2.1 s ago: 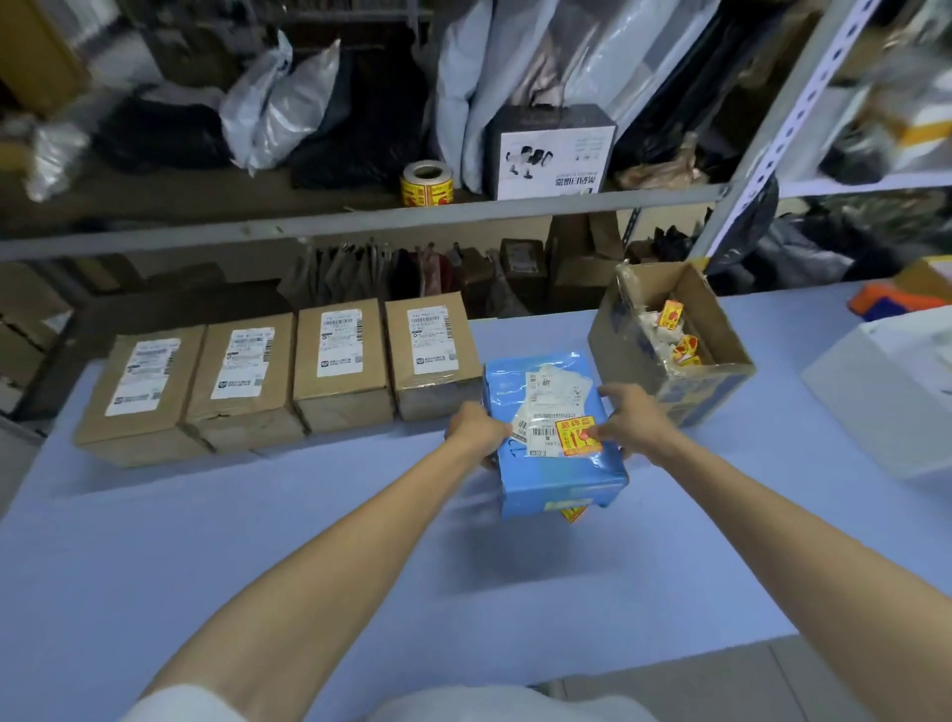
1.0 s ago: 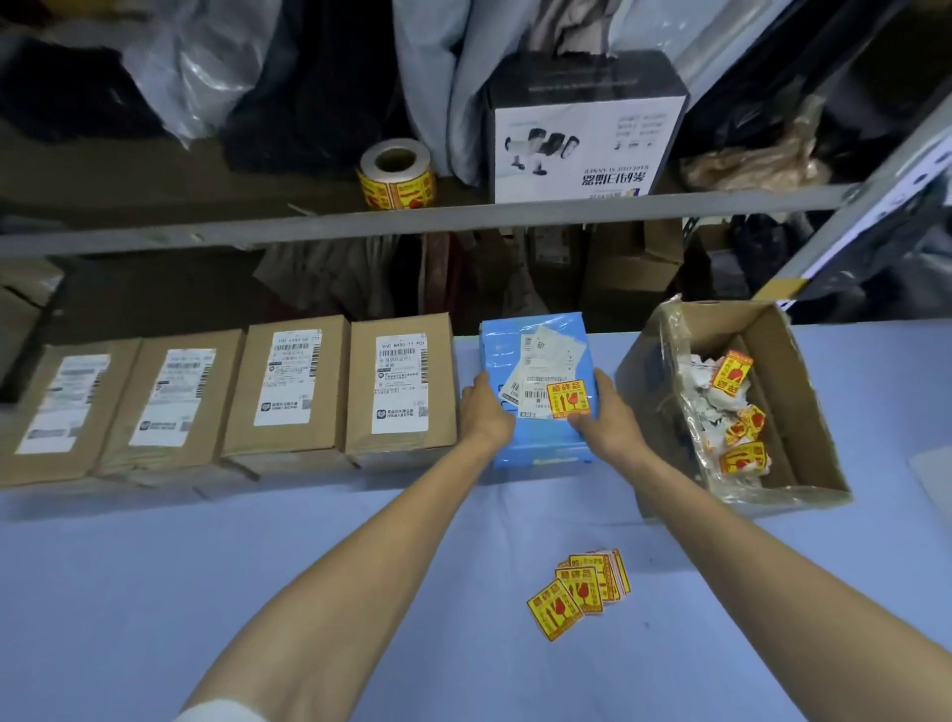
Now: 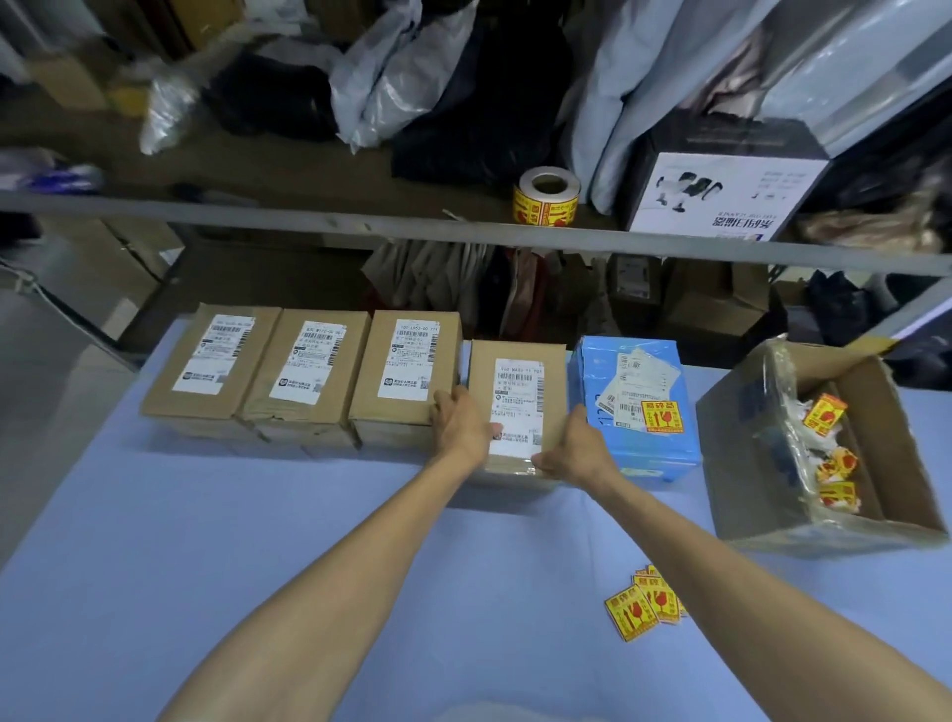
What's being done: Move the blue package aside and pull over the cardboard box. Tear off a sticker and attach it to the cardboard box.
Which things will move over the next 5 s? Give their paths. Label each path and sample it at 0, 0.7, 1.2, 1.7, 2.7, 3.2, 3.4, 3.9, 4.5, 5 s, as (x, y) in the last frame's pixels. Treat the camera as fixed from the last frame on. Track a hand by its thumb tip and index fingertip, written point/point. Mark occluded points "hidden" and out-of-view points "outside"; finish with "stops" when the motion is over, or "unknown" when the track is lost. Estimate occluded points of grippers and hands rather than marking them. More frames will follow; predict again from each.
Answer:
cardboard box with shipping label: (516, 409) (492, 552) (491, 568) (489, 585) (488, 589) (481, 615) stops
yellow and red fragile sticker: hidden hidden hidden hidden hidden (489, 498) (494, 528) (487, 538) (491, 536) (502, 536)
left hand: (498, 426)/(466, 399) (441, 561)/(438, 522) (446, 580)/(440, 533) (444, 596)/(433, 545) (434, 577)/(427, 537) (491, 499)/(495, 504) (477, 520)/(487, 516) (463, 513)/(466, 515) (478, 523)/(474, 518) (472, 530)/(481, 537)
right hand: (533, 457)/(566, 424) (500, 605)/(545, 524) (504, 615)/(548, 531) (502, 628)/(543, 545) (646, 587)/(637, 585) (487, 532)/(485, 506) (512, 517)/(509, 497) (497, 536)/(507, 532) (513, 517)/(513, 528) (520, 521)/(519, 511)

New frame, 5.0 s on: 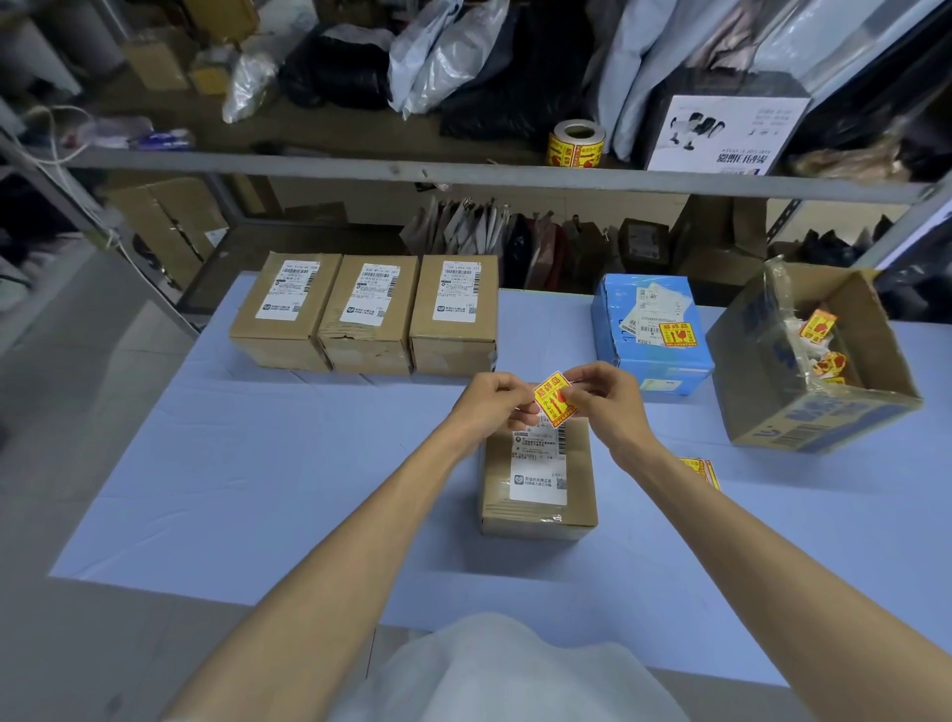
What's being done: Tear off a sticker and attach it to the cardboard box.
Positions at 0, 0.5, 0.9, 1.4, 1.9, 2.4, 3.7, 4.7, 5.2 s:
left hand: (530, 393)/(537, 398) (532, 393)/(541, 400) (533, 391)/(538, 396) (534, 390)/(539, 395) (535, 397)/(539, 399) (533, 398)/(537, 402) (533, 395)/(529, 383) (524, 398)/(533, 381) (512, 387)/(517, 387)
right hand: (567, 390)/(566, 381) (550, 388)/(561, 367) (544, 394)/(539, 391) (543, 391)/(539, 390) (547, 388)/(540, 397) (541, 397)/(539, 399) (551, 392)/(546, 395) (554, 384)/(546, 389) (566, 382)/(557, 385)

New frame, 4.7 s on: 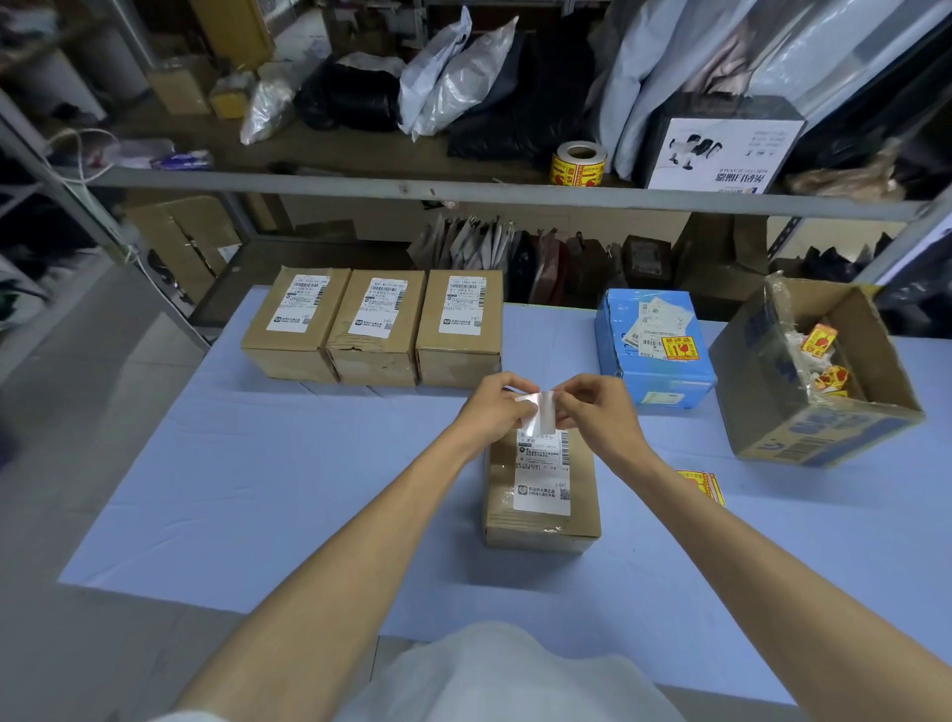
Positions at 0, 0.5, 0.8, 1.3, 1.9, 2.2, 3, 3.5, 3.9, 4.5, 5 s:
yellow and red fragile sticker: (546, 411) (547, 405) (551, 403) (550, 401) (551, 401) (555, 398) (552, 389) (548, 403) (545, 415) (547, 432) (561, 465)
white sticker backing paper: (530, 414) (522, 406) (509, 412) hidden hidden hidden hidden hidden hidden hidden hidden
left hand: (527, 408)/(536, 391) (516, 397)/(521, 398) (504, 388)/(499, 394) (487, 377)/(496, 393) (511, 388)/(534, 403) (560, 397)/(549, 386) (539, 383)/(541, 390) (541, 398)/(533, 404) (533, 408)/(525, 409) (536, 424)/(529, 427) (553, 463)/(543, 460)
right hand: (557, 395)/(549, 399) (569, 393)/(560, 396) (578, 393)/(568, 396) (579, 391)/(568, 395) (579, 394)/(568, 395) (582, 394)/(569, 392) (573, 391)/(571, 392) (569, 398)/(569, 406) (566, 411)/(568, 422) (570, 431)/(569, 443) (581, 464)/(583, 468)

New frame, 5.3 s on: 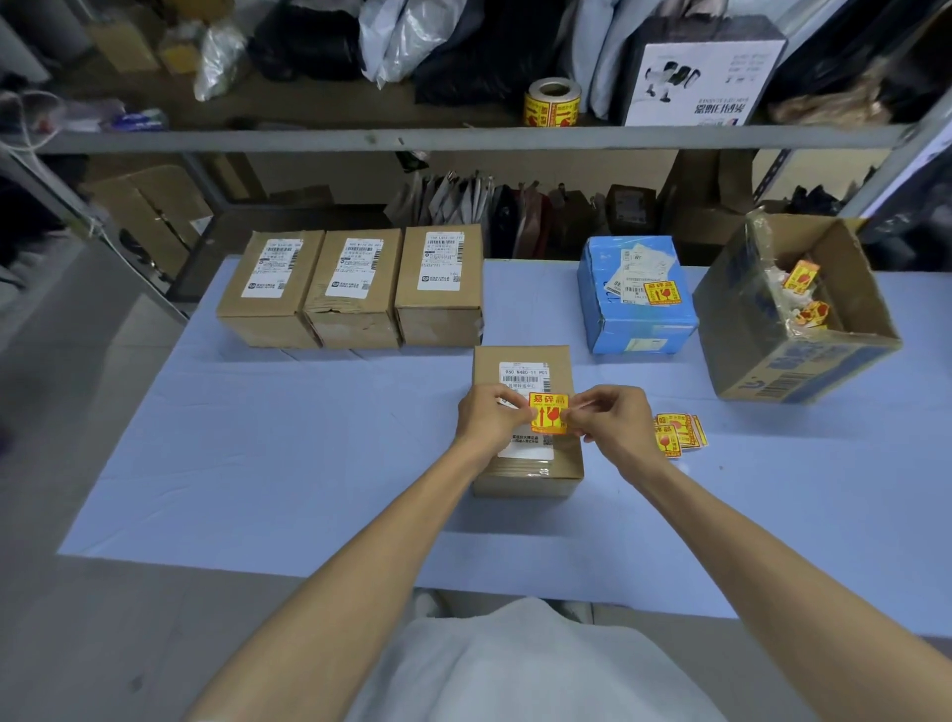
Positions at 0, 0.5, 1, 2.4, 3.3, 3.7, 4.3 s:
yellow and red fragile sticker: (547, 412) (547, 426) stops
left hand: (535, 411)/(527, 407) (534, 424)/(502, 399) (533, 426)/(501, 401) (536, 410)/(473, 378) (549, 424)/(485, 382) (536, 430)/(488, 381) (534, 440)/(493, 379)
right hand: (563, 415)/(571, 400) (559, 427)/(584, 391) (558, 431)/(581, 398) (538, 416)/(576, 408) (533, 420)/(571, 406) (548, 424)/(571, 408) (536, 441)/(568, 404)

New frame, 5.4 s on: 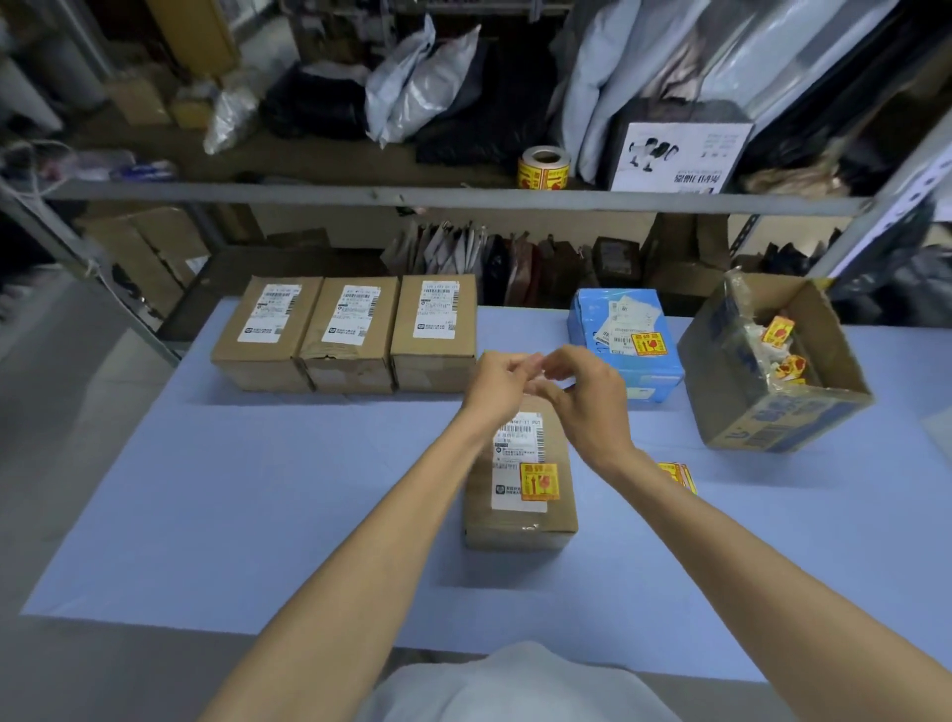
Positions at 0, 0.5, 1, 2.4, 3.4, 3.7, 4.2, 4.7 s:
cardboard box with shipping label: (519, 469) (519, 469) (519, 469) (519, 469) (519, 469) (519, 469) (517, 465) (534, 414)
yellow and red fragile sticker: (538, 481) (538, 481) (538, 481) (538, 481) (538, 481) (538, 481) (539, 480) (553, 432)
white sticker backing paper: (535, 375) (662, 348) (667, 339) (821, 320) hidden hidden hidden hidden
left hand: (542, 351)/(554, 374) (661, 346)/(659, 341) (661, 333)/(656, 329) (820, 309)/(811, 313) (756, 308)/(742, 290) (594, 355)/(581, 337) (499, 446)/(468, 424) (503, 417)/(482, 381)
right hand: (528, 379)/(541, 373) (660, 344)/(662, 344) (673, 343)/(662, 333) (830, 323)/(851, 320) (769, 316)/(756, 295) (630, 340)/(620, 312) (549, 451)/(566, 418) (555, 427)/(576, 381)

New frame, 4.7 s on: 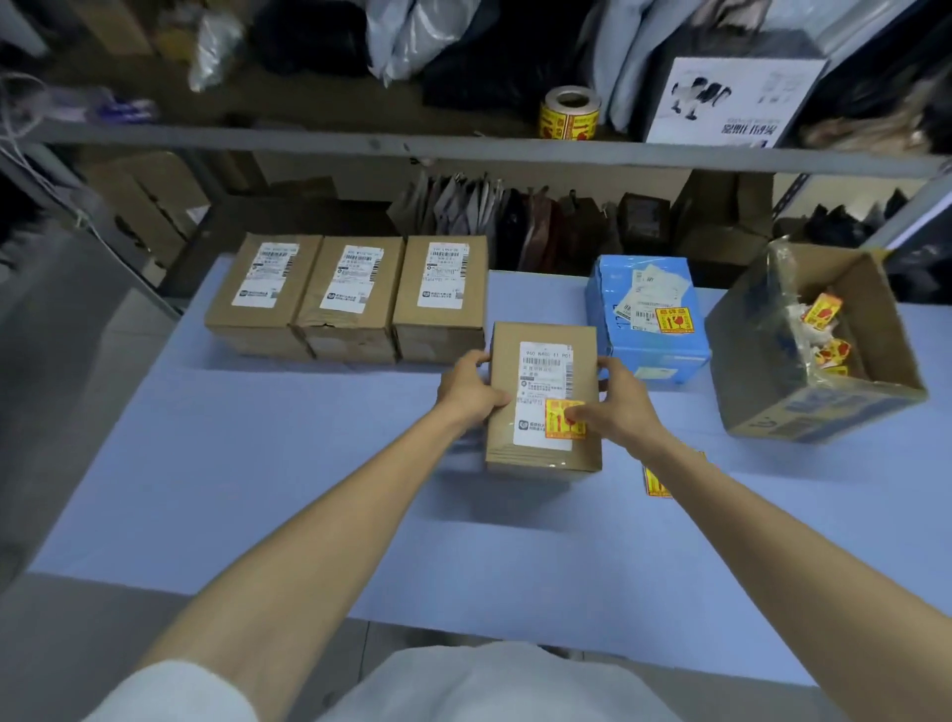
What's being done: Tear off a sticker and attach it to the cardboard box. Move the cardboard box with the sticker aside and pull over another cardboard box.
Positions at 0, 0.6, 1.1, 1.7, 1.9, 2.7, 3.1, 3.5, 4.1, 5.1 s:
cardboard box with shipping label: (544, 397) (556, 283) (551, 294) stops
cardboard box with shipping label: (442, 295) (442, 295) (442, 295) (446, 296) (443, 295) (446, 304) (465, 374) (486, 426) (555, 432) (553, 435)
yellow and red fragile sticker: (564, 418) (573, 300) stops
left hand: (511, 400)/(490, 359) (533, 305)/(514, 252) (528, 315)/(515, 270) (428, 296)/(420, 265) (408, 309)/(400, 282) (420, 310)/(388, 284) (431, 396)/(413, 362) (449, 453)/(434, 406) (528, 460)/(510, 407) (536, 453)/(512, 406)
right hand: (566, 414)/(592, 363) (572, 315)/(608, 253) (579, 316)/(583, 294) (518, 298)/(519, 272) (470, 301)/(485, 271) (453, 329)/(479, 298) (478, 407)/(496, 355) (501, 474)/(530, 387) (582, 479)/(611, 403) (597, 471)/(617, 417)

